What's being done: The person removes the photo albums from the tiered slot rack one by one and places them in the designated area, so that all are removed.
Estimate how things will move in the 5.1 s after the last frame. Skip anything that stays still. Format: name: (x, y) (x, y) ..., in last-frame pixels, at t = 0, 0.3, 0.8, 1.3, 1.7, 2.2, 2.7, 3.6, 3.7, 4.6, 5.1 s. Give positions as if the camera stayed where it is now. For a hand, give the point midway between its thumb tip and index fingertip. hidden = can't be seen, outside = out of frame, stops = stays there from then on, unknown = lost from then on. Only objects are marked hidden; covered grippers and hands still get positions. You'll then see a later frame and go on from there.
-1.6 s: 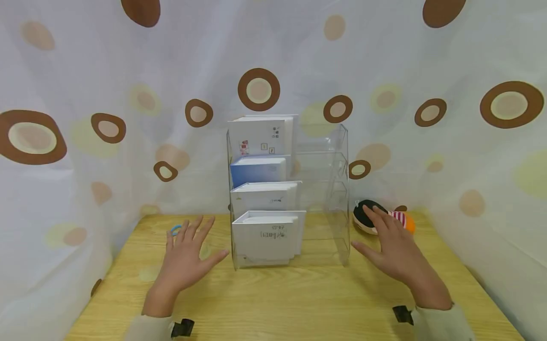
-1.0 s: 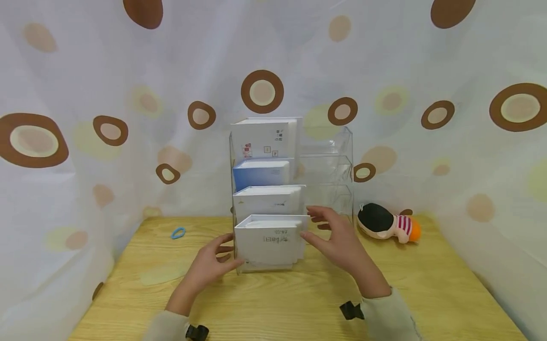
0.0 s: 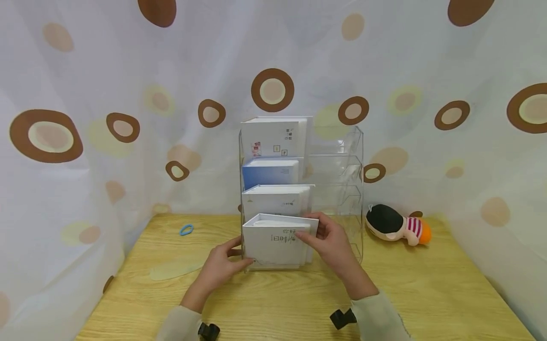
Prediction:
white photo album with Chinese lettering: (276, 243) (276, 244) (275, 244) (275, 244) (275, 244) (277, 243) (293, 242) (300, 269) (300, 275) (286, 295) (278, 305)
right hand: (304, 225) (304, 224) (303, 224) (303, 223) (304, 223) (306, 223) (320, 219) (329, 239) (328, 241) (311, 254) (300, 265)

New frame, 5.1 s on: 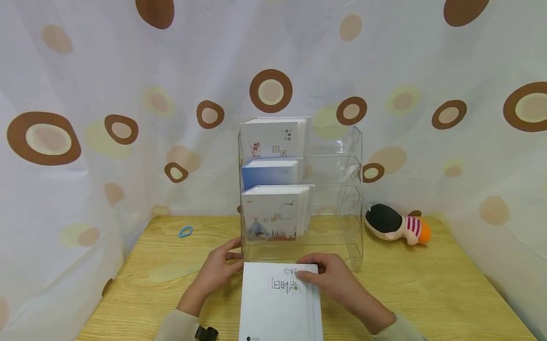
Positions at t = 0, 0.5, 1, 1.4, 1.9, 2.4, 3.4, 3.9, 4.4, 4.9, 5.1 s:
white photo album with Chinese lettering: (279, 306) (272, 314) (265, 318) stops
right hand: (301, 265) (292, 278) (285, 286) (284, 286) (286, 286) (287, 284) (303, 232) (316, 199) (317, 185) (301, 187) (299, 188)

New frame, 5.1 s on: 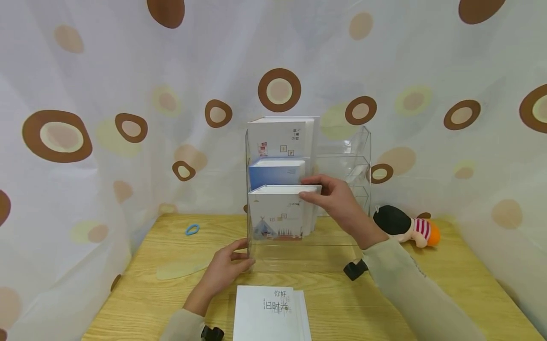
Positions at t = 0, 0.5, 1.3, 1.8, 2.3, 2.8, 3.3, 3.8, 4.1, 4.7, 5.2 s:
white photo album with tent illustration: (281, 213) (282, 214) (282, 213) (283, 212) (283, 211) (284, 209) (286, 204) (301, 210) (310, 217) (324, 250) (334, 275)
right hand: (306, 188) (304, 190) (304, 190) (305, 189) (305, 187) (306, 183) (310, 179) (322, 180) (332, 188) (348, 216) (355, 236)

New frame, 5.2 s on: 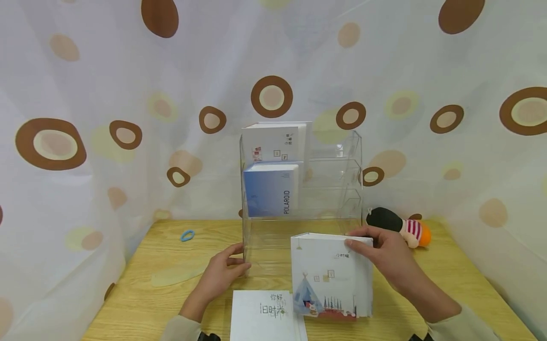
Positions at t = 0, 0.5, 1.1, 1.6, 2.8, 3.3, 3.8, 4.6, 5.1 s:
white photo album with tent illustration: (329, 277) (335, 293) (337, 308) (335, 314) (335, 319) (331, 319) stops
right hand: (349, 237) (351, 248) (349, 261) (345, 274) (342, 284) (339, 287) (337, 286) (337, 283) (332, 259)

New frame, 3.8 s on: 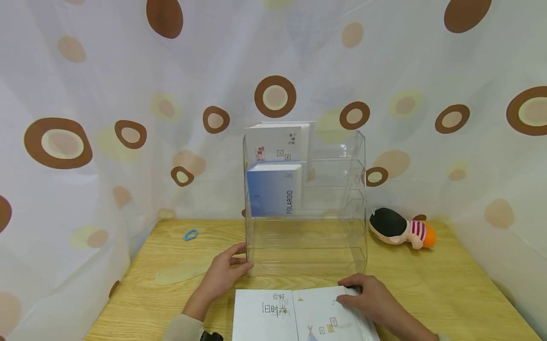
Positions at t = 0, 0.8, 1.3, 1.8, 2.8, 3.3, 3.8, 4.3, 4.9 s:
right hand: (340, 287) (340, 284) (335, 260) (330, 226) (310, 170) (305, 168) (298, 167) (293, 168) (293, 168)

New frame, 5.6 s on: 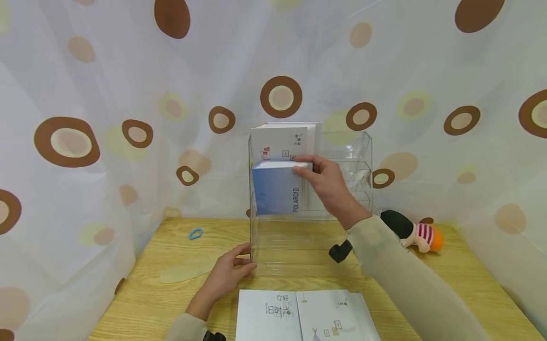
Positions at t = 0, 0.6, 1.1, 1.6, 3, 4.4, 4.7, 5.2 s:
blue Polaroid photo album: (281, 189) (282, 187) (283, 185) (285, 182) (313, 192) (357, 237) (369, 253) (387, 281)
right hand: (299, 165) (301, 163) (301, 162) (304, 158) (334, 167) (377, 207) (390, 223) (403, 245)

